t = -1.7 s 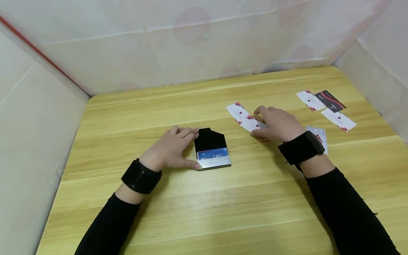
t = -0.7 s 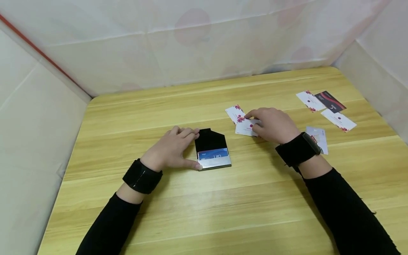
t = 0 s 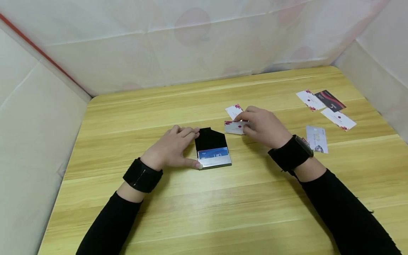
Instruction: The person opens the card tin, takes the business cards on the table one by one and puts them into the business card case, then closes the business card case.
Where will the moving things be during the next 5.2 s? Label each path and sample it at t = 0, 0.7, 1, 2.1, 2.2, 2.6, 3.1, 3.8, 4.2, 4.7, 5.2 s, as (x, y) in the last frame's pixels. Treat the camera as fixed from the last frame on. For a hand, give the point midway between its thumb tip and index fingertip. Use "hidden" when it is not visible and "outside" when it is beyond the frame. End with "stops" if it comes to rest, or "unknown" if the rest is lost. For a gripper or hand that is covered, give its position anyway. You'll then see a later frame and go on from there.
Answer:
white business card with red flowers: (237, 128) (217, 141) (213, 146) (210, 150) (210, 150) (211, 151) (211, 154) stops
white business card with red flowers: (236, 113) (236, 113) (236, 113) (236, 113) (236, 113) (236, 113) (236, 113) (236, 113) (236, 113) (236, 121) (243, 131)
right hand: (245, 124) (223, 136) (218, 142) (219, 146) (219, 146) (221, 148) (222, 151) (225, 154) (226, 146) (239, 134) (247, 138)

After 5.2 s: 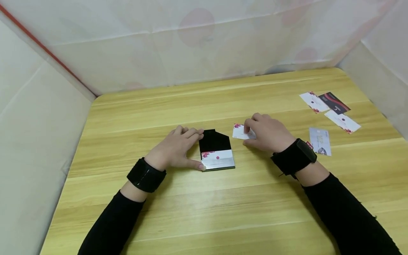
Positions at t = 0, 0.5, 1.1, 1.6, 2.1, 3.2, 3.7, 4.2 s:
white business card with red flowers: (245, 132) (246, 134) (247, 134) (239, 131) (231, 131) (216, 146) (216, 150) (216, 151)
right hand: (250, 139) (250, 135) (250, 131) (246, 127) (239, 126) (224, 139) (222, 144) (223, 145)

